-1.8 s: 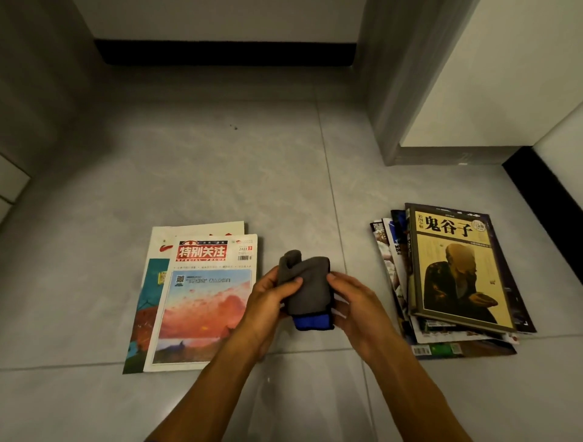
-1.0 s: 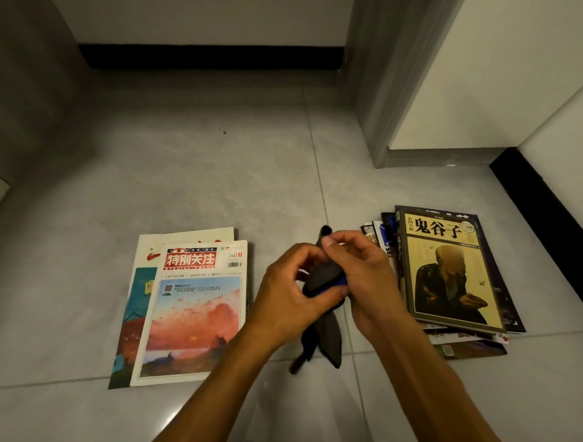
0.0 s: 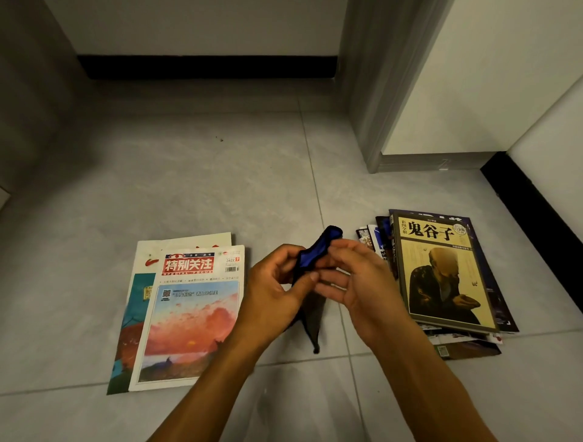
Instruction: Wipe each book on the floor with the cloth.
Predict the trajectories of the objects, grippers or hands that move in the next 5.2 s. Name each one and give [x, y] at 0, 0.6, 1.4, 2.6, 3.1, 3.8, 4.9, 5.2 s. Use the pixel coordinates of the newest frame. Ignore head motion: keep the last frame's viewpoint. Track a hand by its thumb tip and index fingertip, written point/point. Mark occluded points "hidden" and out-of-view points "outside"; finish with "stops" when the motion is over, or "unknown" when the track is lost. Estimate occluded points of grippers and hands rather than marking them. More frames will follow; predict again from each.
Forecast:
gray and blue cloth: [312, 273] [309, 281] [297, 283] [323, 308] [326, 321] [362, 296] [291, 294] [334, 276]
magazine with red sunset cover: [190, 316] [190, 316] [190, 316] [190, 316] [207, 306] [303, 321] [305, 311] [297, 311]
left hand: [317, 270]/[316, 253] [298, 266]/[290, 229] [291, 254]/[285, 246] [190, 308]/[159, 306] [186, 309]/[163, 297] [287, 325]/[276, 307] [284, 336]/[271, 306] [281, 336]/[259, 299]
right hand: [332, 247]/[329, 238] [333, 256]/[338, 243] [319, 276]/[318, 262] [314, 305]/[315, 293] [322, 315]/[327, 300] [365, 282]/[361, 262] [273, 316]/[282, 281] [322, 301]/[325, 270]

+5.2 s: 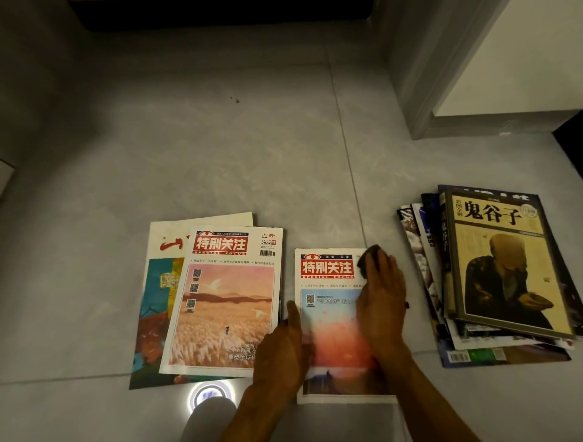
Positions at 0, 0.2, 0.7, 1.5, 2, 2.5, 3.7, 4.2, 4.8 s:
gray and blue cloth: [372, 264] [308, 273] [305, 274] [324, 270] [342, 313] [373, 397] [351, 301] [456, 282] [434, 307]
magazine with red sunset cover: [342, 324] [350, 322] [349, 324] [345, 327] [345, 323] [354, 326] [499, 343] [453, 295] [376, 336]
left hand: [313, 333]/[287, 290] [313, 335]/[294, 294] [316, 336]/[294, 299] [305, 317]/[296, 275] [311, 314]/[294, 273] [315, 325]/[304, 311] [353, 300]/[364, 311] [376, 291]/[390, 265] [335, 319]/[333, 307]
right hand: [357, 291]/[362, 257] [317, 297]/[301, 264] [320, 295]/[300, 269] [332, 293]/[320, 262] [353, 321]/[336, 296] [374, 423]/[358, 388] [337, 335]/[330, 278] [471, 257]/[450, 237] [411, 329]/[409, 301]

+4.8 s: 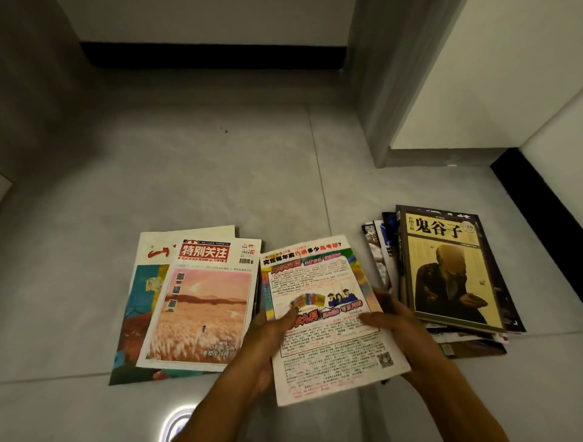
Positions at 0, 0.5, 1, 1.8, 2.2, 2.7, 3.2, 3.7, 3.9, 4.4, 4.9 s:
gray and blue cloth: [384, 303] [323, 305] [286, 281] [307, 275] [321, 307] [298, 390] [343, 276] [377, 342] [334, 289] [325, 276] [312, 257]
magazine with red sunset cover: [330, 317] [325, 327] [323, 324] [320, 324] [316, 326] [323, 323] [324, 327] [333, 317] [326, 276] [320, 324] [334, 294]
left hand: [302, 314]/[302, 306] [301, 329]/[286, 296] [299, 332]/[284, 298] [297, 333]/[280, 296] [288, 327]/[280, 293] [288, 333]/[284, 298] [289, 329]/[283, 295] [321, 311]/[325, 291] [324, 291]/[329, 269] [295, 288]/[289, 269] [311, 274]/[313, 272]
right hand: [365, 322]/[366, 299] [296, 319]/[303, 296] [289, 306]/[282, 270] [301, 303]/[291, 273] [309, 341]/[306, 306] [292, 392]/[281, 384] [350, 297]/[340, 272] [382, 336]/[378, 309] [330, 266]/[330, 248] [344, 308]/[339, 280] [310, 256]/[305, 224]

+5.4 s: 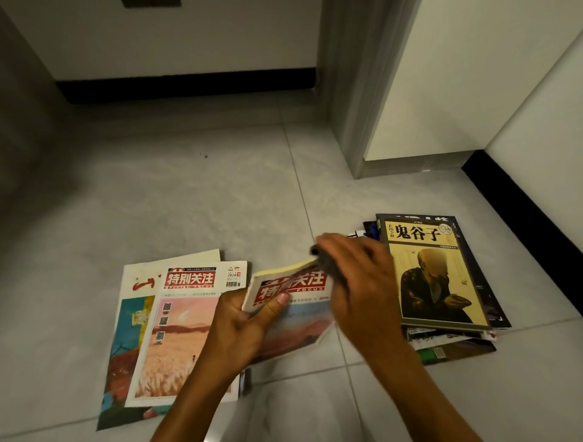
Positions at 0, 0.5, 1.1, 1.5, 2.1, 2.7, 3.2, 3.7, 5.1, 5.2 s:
gray and blue cloth: [329, 263] [382, 256] [281, 277] [372, 256] [383, 251] [357, 271] [387, 312] [394, 327] [324, 302] [318, 315]
magazine with red sunset cover: [293, 308] [311, 295] [321, 281] [309, 294] [323, 307] [302, 293] [317, 289] [435, 260] [428, 255] [428, 255]
magazine with pink wheat field cover: [189, 332] [189, 332] [189, 332] [189, 332] [189, 332] [189, 332] [189, 332] [189, 332] [305, 338] [310, 338]
left hand: [285, 297]/[280, 290] [291, 304]/[281, 291] [291, 285]/[296, 298] [264, 289]/[269, 278] [287, 293]/[292, 272] [283, 269]/[290, 255] [304, 267]/[302, 243] [255, 280]/[249, 265] [279, 348]/[279, 329] [278, 345]/[280, 333]
right hand: [342, 268]/[341, 236] [361, 261]/[360, 244] [283, 273]/[270, 239] [367, 260]/[358, 232] [366, 249]/[361, 228] [340, 280]/[335, 248] [369, 301]/[365, 307] [411, 300]/[384, 306] [317, 306]/[320, 290] [295, 332]/[304, 308]

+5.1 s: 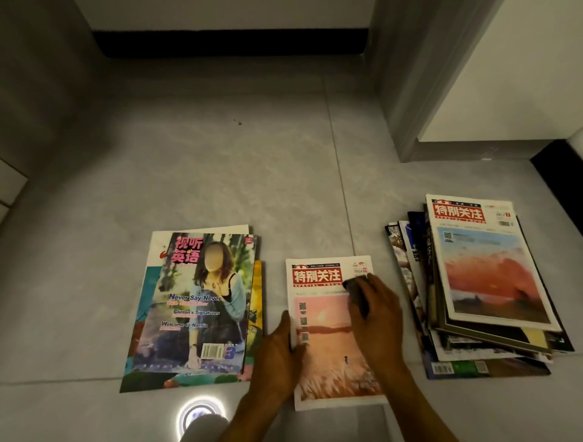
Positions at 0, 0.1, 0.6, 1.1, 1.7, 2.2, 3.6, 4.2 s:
gray and blue cloth: [358, 294] [349, 307] [314, 285] [299, 279] [311, 273] [319, 310] [348, 264] [352, 385]
left hand: [305, 336]/[306, 316] [304, 333]/[307, 320] [308, 332]/[301, 315] [307, 334]/[303, 317] [313, 340]/[288, 286] [293, 312]/[297, 284] [298, 313]/[292, 268] [314, 326]/[296, 310]
right hand: [350, 298]/[354, 281] [323, 322]/[334, 298] [320, 312]/[306, 273] [313, 302]/[296, 267] [311, 300]/[305, 271] [329, 325]/[317, 303] [362, 279]/[346, 259] [354, 382]/[343, 372]

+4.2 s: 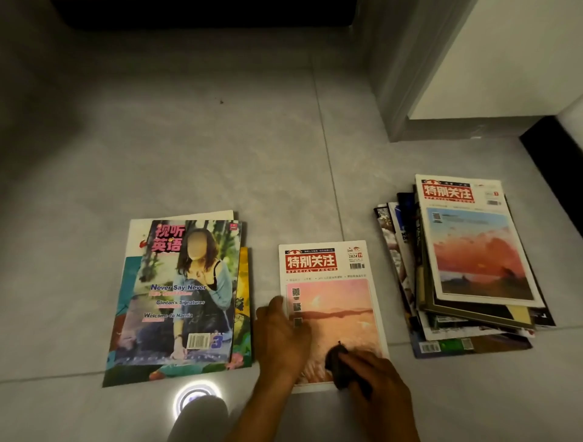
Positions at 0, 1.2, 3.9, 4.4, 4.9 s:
gray and blue cloth: [343, 367] [396, 237] hidden [287, 281] [324, 305]
magazine with pink wheat field cover: [332, 314] [343, 281] hidden [336, 315] [334, 313]
left hand: [304, 311]/[287, 295] [300, 280]/[309, 264] unknown
right hand: [345, 364]/[335, 354] [409, 240]/[389, 225] unknown

